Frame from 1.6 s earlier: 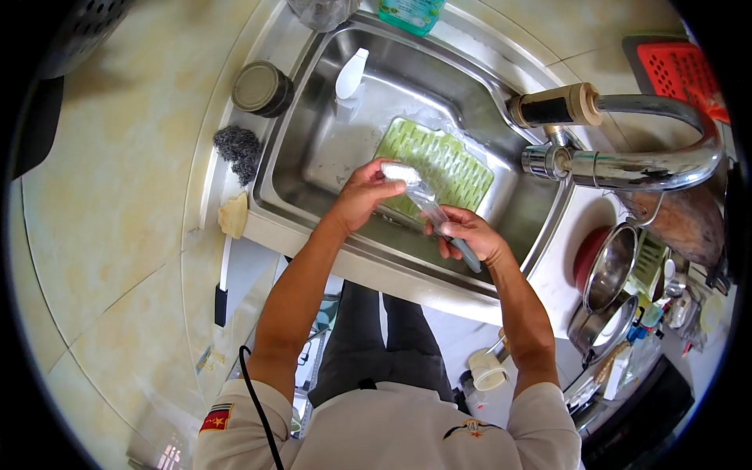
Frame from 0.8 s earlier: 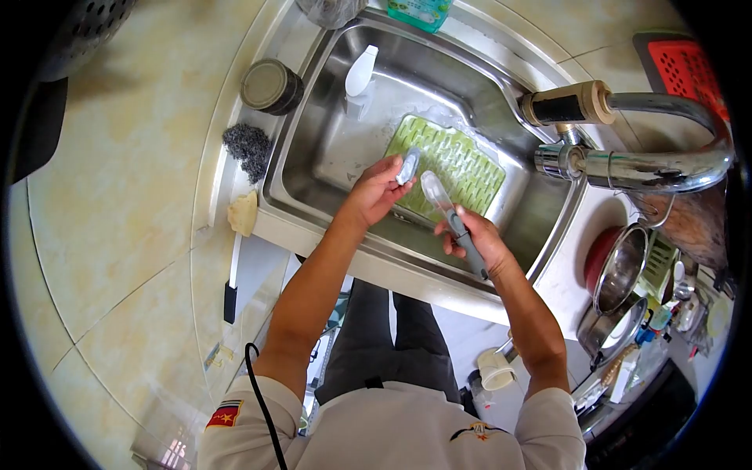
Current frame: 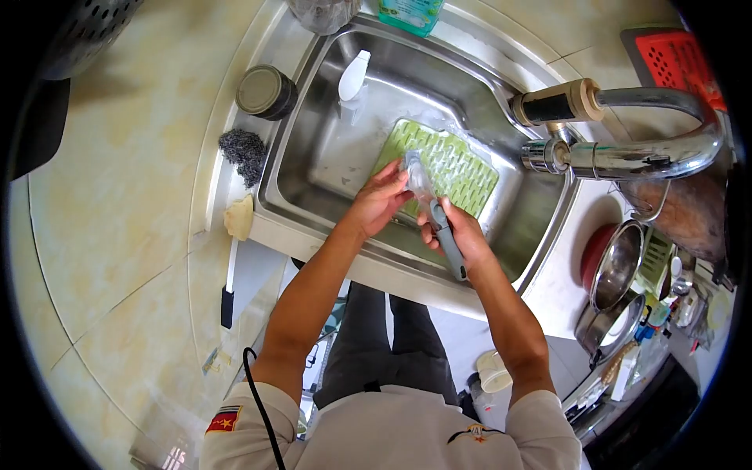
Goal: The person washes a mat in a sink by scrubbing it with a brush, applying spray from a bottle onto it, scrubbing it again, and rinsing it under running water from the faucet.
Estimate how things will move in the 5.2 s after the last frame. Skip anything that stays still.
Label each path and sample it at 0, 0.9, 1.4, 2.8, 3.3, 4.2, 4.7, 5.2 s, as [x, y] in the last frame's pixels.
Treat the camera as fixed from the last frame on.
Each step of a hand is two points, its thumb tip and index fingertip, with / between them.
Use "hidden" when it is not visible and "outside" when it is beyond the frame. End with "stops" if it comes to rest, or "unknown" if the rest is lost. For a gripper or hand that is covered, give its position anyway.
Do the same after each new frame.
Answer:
green slotted mat: [441, 170] [438, 176] [435, 165] [433, 160] stops
scrub brush with gray handle: [434, 213] [420, 154] [430, 146] [466, 196] [448, 146] [444, 161] [430, 138] [445, 174]
left hand: [403, 171]/[413, 159] [382, 207]/[389, 180] [386, 216]/[393, 186] [392, 224]/[393, 184] stops
right hand: [442, 201]/[424, 209] [421, 169]/[424, 143] [427, 158]/[436, 131] [471, 209]/[468, 183] [451, 162]/[453, 139] [447, 175]/[447, 155] [433, 156]/[433, 130] [446, 190]/[448, 164]

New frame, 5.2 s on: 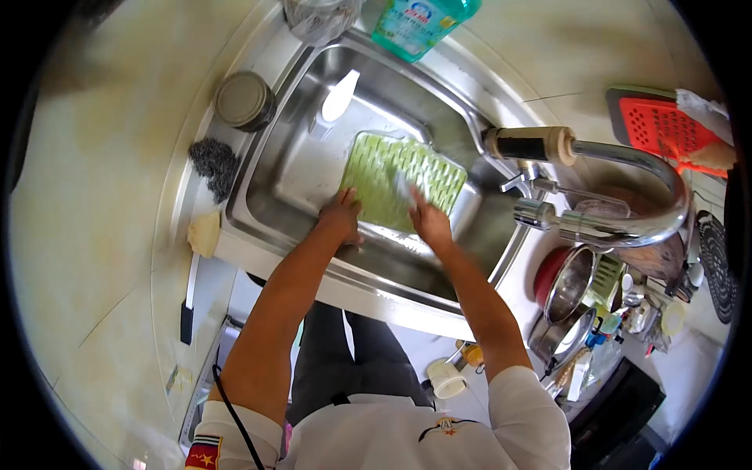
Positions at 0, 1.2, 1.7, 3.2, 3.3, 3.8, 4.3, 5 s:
green slotted mat: [399, 181] [405, 189] [407, 186] [403, 187] [401, 186] [405, 188] [406, 189] [423, 198]
scrub brush with gray handle: [410, 196] [422, 199] [409, 194] [426, 198] [414, 197] [407, 191] [446, 216] [413, 203]
left hand: [359, 244]/[359, 201] [357, 230]/[361, 189] [361, 231]/[359, 188] [360, 232]/[360, 188] [359, 231]/[359, 188] [360, 231]/[359, 189] [359, 227]/[358, 190] [395, 224]/[378, 218]
right hand: [410, 211]/[414, 186] [420, 201]/[425, 195] [407, 212]/[413, 196] [422, 204]/[423, 193] [416, 197]/[416, 185] [408, 198]/[413, 183] [436, 214]/[439, 207] [502, 206]/[489, 201]

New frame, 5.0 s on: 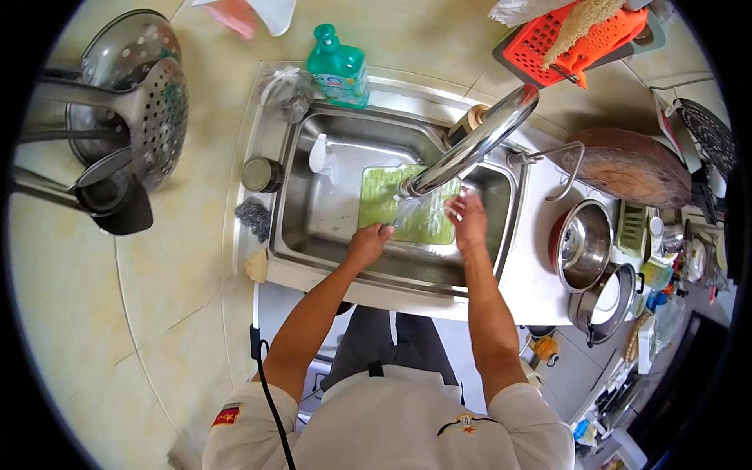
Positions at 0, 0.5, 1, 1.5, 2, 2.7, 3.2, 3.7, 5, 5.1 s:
green slotted mat: [407, 206] [407, 206] [407, 206] [407, 206] [407, 206] [410, 202] [409, 202] [415, 207] [421, 198] [421, 199]
scrub brush with gray handle: [403, 211] [417, 212] [395, 212] [407, 224] [406, 234] [378, 209] [393, 179] [384, 194] [412, 210] [402, 211]
left hand: [391, 231]/[381, 230] [410, 225]/[408, 236] [391, 222]/[394, 232] [392, 211]/[388, 212] [388, 199]/[382, 193] [365, 223]/[357, 220] [373, 226]/[373, 223] [371, 220]/[369, 214] [394, 174]/[393, 173] [394, 174]/[391, 173]
right hand: [470, 192]/[462, 191] [459, 198]/[459, 196] [459, 170]/[463, 160] [406, 211]/[407, 210] [405, 228]/[403, 229] [395, 220]/[389, 204] [404, 197]/[396, 182] [402, 200]/[400, 184] [407, 222]/[409, 223] [401, 225]/[404, 221]

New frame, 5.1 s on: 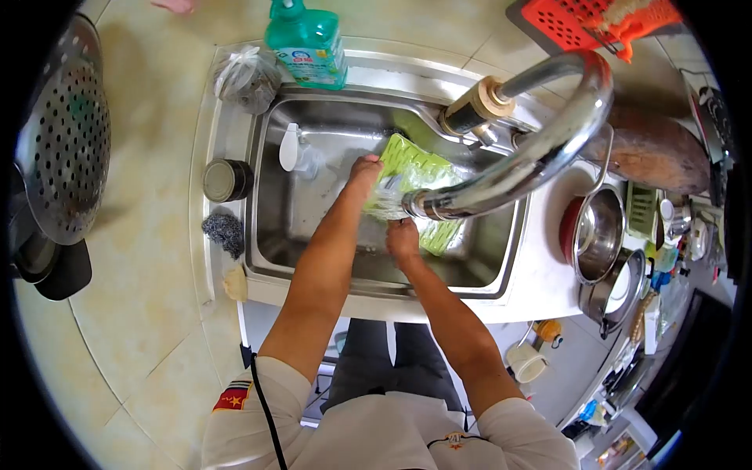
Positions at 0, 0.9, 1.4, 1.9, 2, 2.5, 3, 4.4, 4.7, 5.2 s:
green slotted mat: [415, 189] [404, 207] [389, 220] [377, 213] [379, 204] [382, 199] [367, 212] [364, 232] [365, 230] [403, 213]
scrub brush with gray handle: [395, 206] [440, 205] [421, 189] [411, 197] [398, 213] [410, 220] [412, 248] [425, 268] [425, 262] [456, 219]
left hand: [381, 162]/[378, 161] [375, 181]/[377, 174] [351, 203]/[354, 193] [340, 193]/[342, 184] [339, 188]/[339, 179] [343, 181]/[343, 167] [347, 188]/[341, 178] [349, 198]/[347, 191] [351, 197]/[348, 190] [382, 186]/[381, 167]
right hand: [394, 222]/[397, 216] [428, 219]/[436, 202] [417, 205]/[427, 185] [409, 214]/[412, 197] [405, 226]/[405, 208] [404, 232]/[408, 212] [416, 233]/[397, 234] [436, 264]/[405, 257] [429, 248]/[399, 242] [448, 226]/[460, 216]

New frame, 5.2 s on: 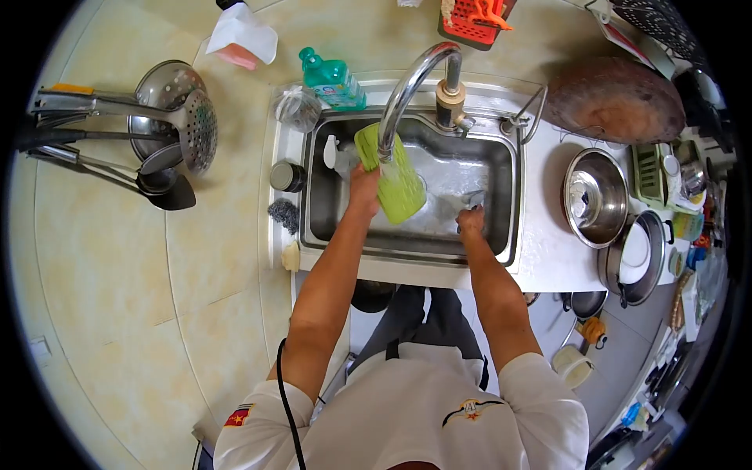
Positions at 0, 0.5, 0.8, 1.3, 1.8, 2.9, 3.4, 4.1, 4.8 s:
green slotted mat: [390, 173] [394, 174] [387, 161] [402, 183] [427, 178] [410, 179] [391, 161] [421, 181] [427, 197]
scrub brush with gray handle: [470, 204] [458, 190] stops
left hand: [385, 165]/[384, 153] [385, 159]/[380, 153] [379, 168]/[376, 158] [371, 182]/[366, 172] [388, 197]/[383, 195] [390, 192]/[388, 186] [399, 184]/[400, 180] [389, 182]/[383, 182] [391, 186]/[396, 187]
right hand: [464, 211]/[475, 202] [424, 182]/[416, 181] [404, 174]/[402, 169] [433, 190]/[432, 184] [449, 195]/[448, 189] [405, 179]/[407, 173] [421, 184]/[420, 190] [420, 191]/[417, 184] unknown

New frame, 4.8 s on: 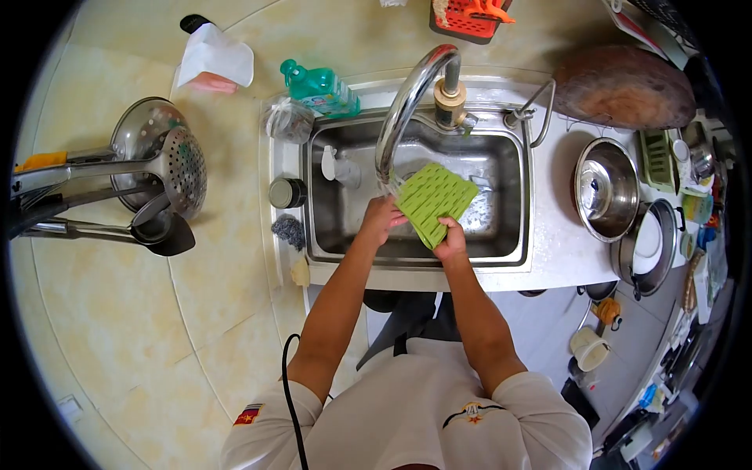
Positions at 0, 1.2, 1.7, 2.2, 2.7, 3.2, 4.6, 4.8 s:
green slotted mat: [434, 202] [401, 164] [393, 181] [381, 210] [399, 213] [404, 181] [393, 190] [393, 184]
left hand: [394, 194]/[400, 194] [389, 176]/[390, 175] [373, 205]/[372, 195] [364, 238]/[364, 228] [381, 238]/[383, 229] [396, 197]/[394, 192] stops

